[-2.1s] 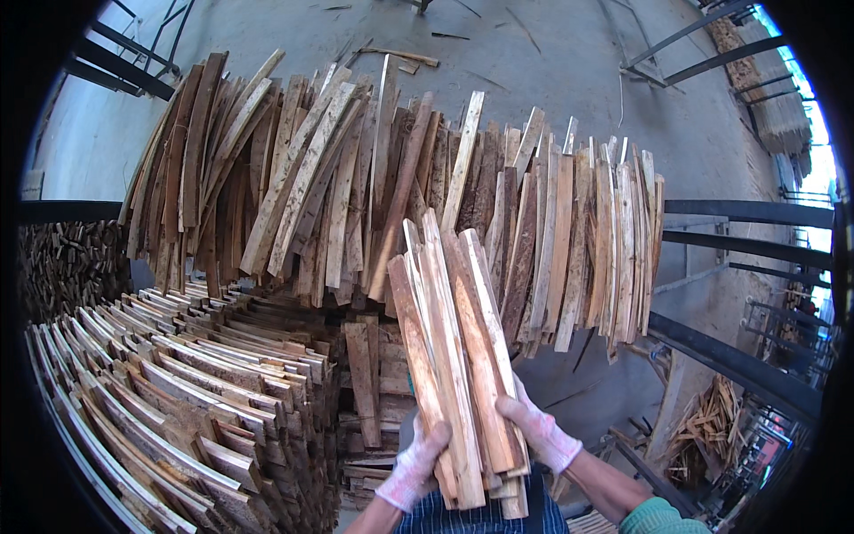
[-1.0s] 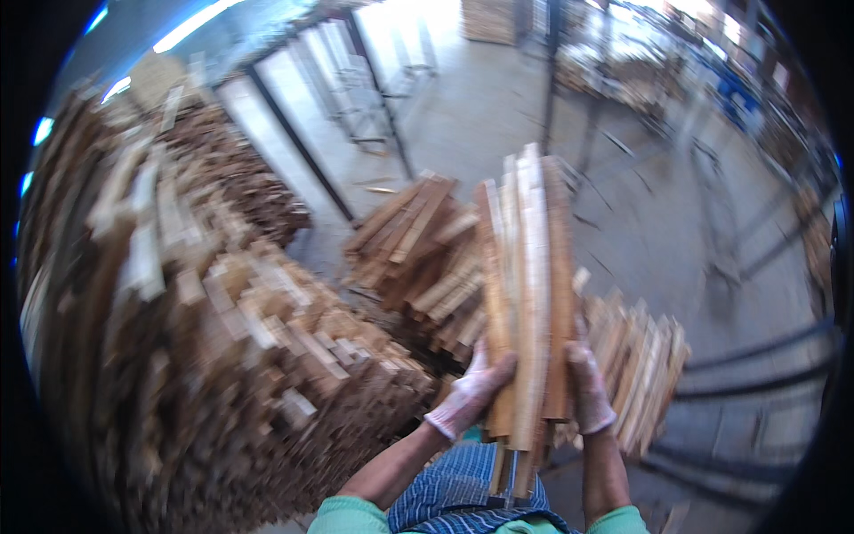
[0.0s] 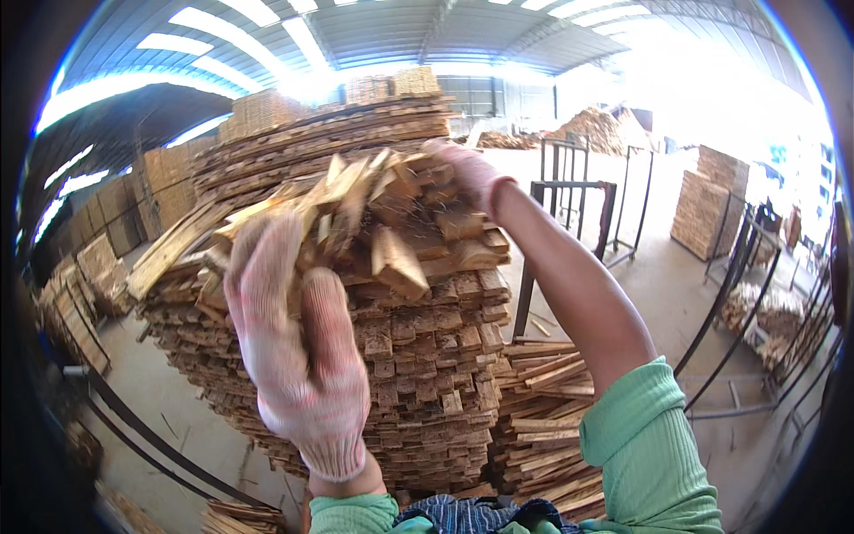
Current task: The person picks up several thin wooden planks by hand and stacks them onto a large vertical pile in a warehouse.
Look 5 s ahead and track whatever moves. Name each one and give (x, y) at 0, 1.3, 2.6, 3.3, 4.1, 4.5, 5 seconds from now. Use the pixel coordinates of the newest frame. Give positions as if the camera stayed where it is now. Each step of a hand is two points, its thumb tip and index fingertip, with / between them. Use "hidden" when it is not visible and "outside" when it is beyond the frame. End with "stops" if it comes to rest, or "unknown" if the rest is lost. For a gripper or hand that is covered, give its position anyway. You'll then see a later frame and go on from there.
bundle of thin wooden planks: (590, 528) (590, 528) outside outside (595, 532) (596, 524) (615, 501)
left hand: (323, 273)/(285, 213) (537, 454)/(557, 434) outside outside outside outside outside
right hand: (427, 144)/(419, 167) (441, 216)/(440, 211) outside outside outside outside outside

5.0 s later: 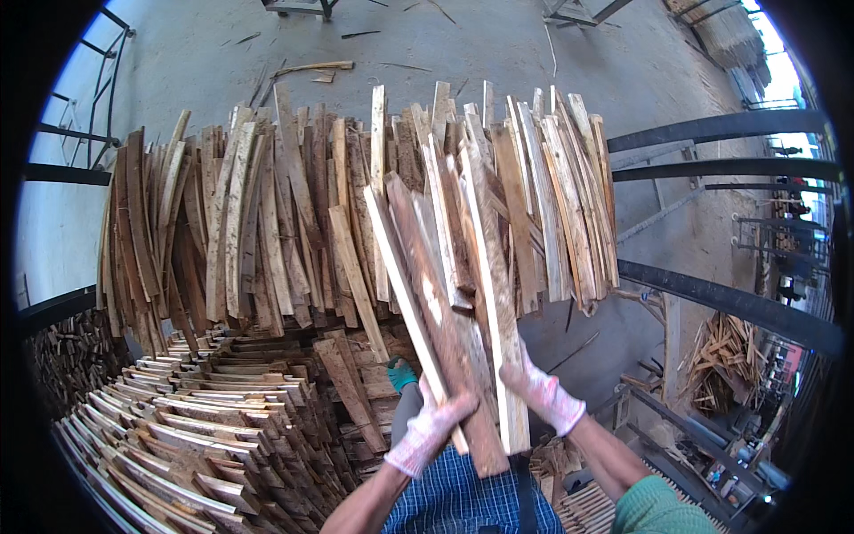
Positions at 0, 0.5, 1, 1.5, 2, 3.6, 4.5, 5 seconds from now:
bundle of thin wooden planks: (454, 300) (430, 313) (393, 347) (390, 443) hidden hidden hidden hidden
left hand: (470, 385)/(456, 373) (439, 370)/(444, 364) (383, 378)/(388, 375) (399, 491)/(383, 462) unknown
right hand: (507, 364)/(506, 335) (475, 349)/(473, 327) (413, 373)/(424, 352) (416, 481)/(426, 434) unknown

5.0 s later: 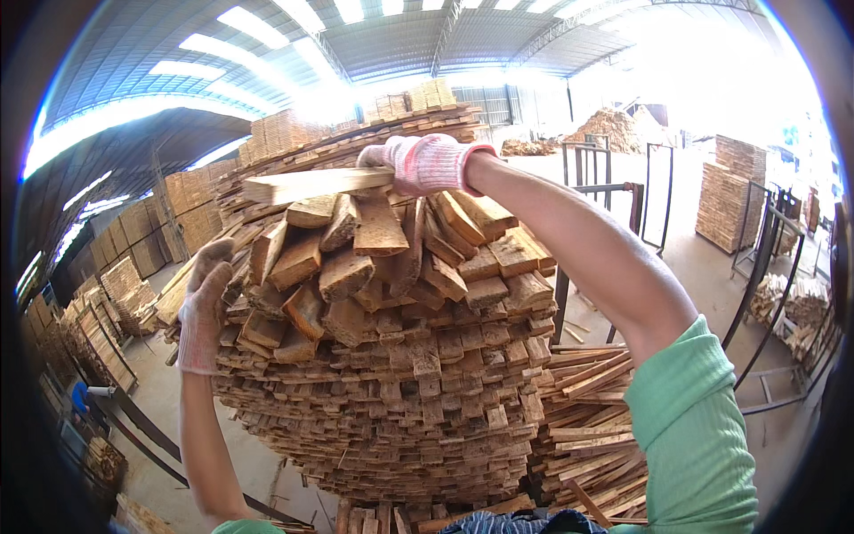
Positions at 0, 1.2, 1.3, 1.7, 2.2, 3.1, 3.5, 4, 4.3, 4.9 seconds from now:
bundle of thin wooden planks: hidden (620, 526) (620, 526) (620, 526) (614, 532) outside outside outside outside outside
left hand: (222, 270)/(220, 247) (532, 490)/(550, 475) (529, 512)/(546, 504) outside/(550, 533) (568, 517)/(577, 509) outside/(590, 526) outside/(578, 532) outside outside outside
right hand: (401, 174)/(365, 159) (652, 425)/(653, 405) (634, 494)/(637, 484) outside outside outside outside outside outside outside

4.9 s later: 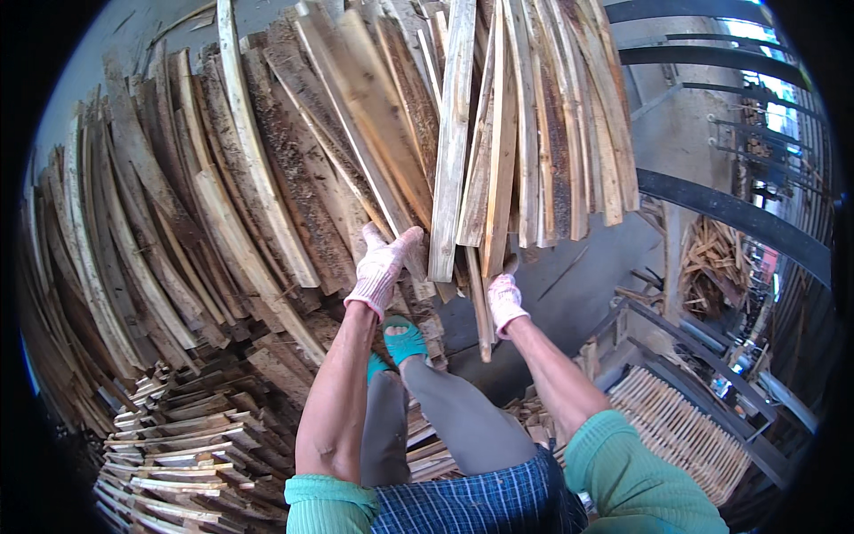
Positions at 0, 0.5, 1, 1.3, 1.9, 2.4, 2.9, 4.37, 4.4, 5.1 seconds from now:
bundle of thin wooden planks: (434, 154) (438, 154) (426, 156) (418, 170) (409, 174) (422, 323) (420, 365) hidden hidden hidden
left hand: (417, 231)/(373, 225) (402, 229)/(385, 223) (409, 220)/(411, 211) (397, 229)/(387, 221) (385, 231)/(381, 220) (453, 419)/(420, 378) (424, 420)/(425, 378) unknown
right hand: (502, 282)/(506, 274) (476, 208)/(512, 188) (455, 192)/(493, 169) (464, 180)/(488, 172) (459, 207)/(458, 176) (492, 332)/(481, 289) (463, 327)/(462, 290) unknown

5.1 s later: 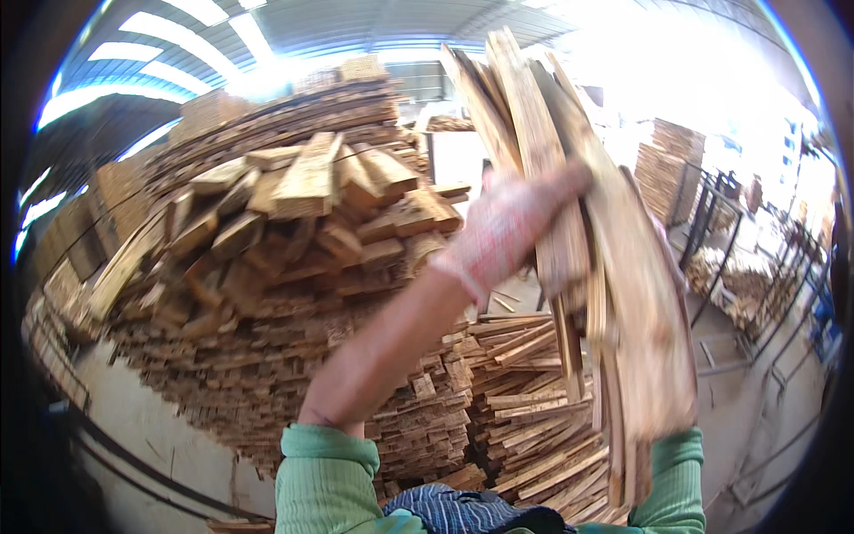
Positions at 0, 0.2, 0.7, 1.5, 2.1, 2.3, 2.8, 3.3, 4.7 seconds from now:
bundle of thin wooden planks: (587, 240) (526, 146) (337, 162) (356, 209) (370, 205) (342, 208) hidden hidden hidden
left hand: (573, 169)/(545, 190) (449, 27)/(445, 45) (302, 64)/(283, 75) (299, 208)/(288, 172) (308, 282)/(286, 247) (404, 392)/(388, 361) (481, 507)/(489, 498) outside (505, 469)/(507, 457)
right hand: (569, 241)/(568, 208) (470, 131)/(463, 112) (360, 111)/(359, 108) (403, 149)/(401, 150) (434, 152)/(430, 139) (492, 150)/(483, 143) (512, 526)/(508, 530) outside (528, 533)/outside

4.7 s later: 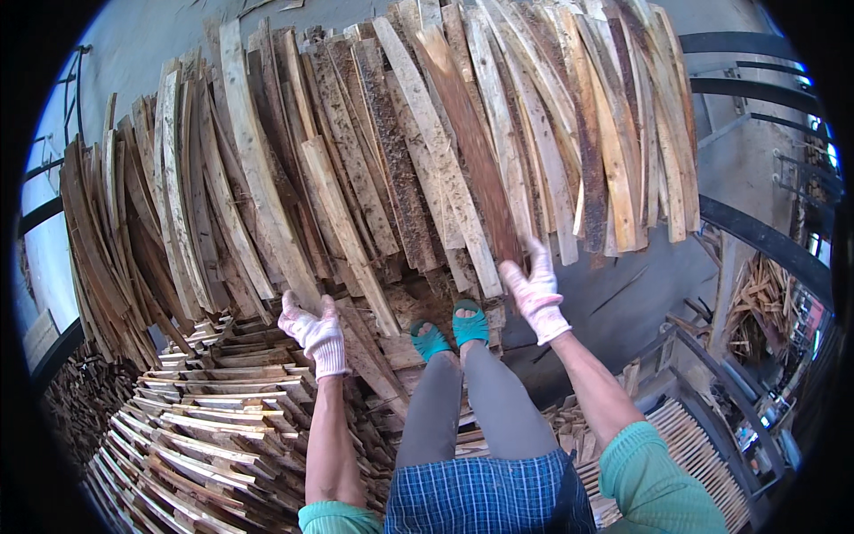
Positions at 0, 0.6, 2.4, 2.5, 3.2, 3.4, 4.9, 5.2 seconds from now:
bundle of thin wooden planks: (447, 167) (442, 171) (447, 170) (439, 173) (451, 205) (456, 239) (383, 401) (411, 429)
left hand: (330, 297)/(300, 292) (395, 294)/(360, 287) (443, 241)/(451, 242) (437, 245)/(452, 247) (463, 277)/(443, 253) (492, 356)/(445, 309) (289, 379)/(341, 349) (343, 434)/(354, 377)
right hand: (511, 270)/(531, 250) (553, 247)/(547, 247) (504, 253)/(497, 230) (502, 243)/(494, 232) (537, 206)/(510, 197) (563, 261)/(517, 251) (368, 312)/(410, 280) (423, 343)/(424, 315)

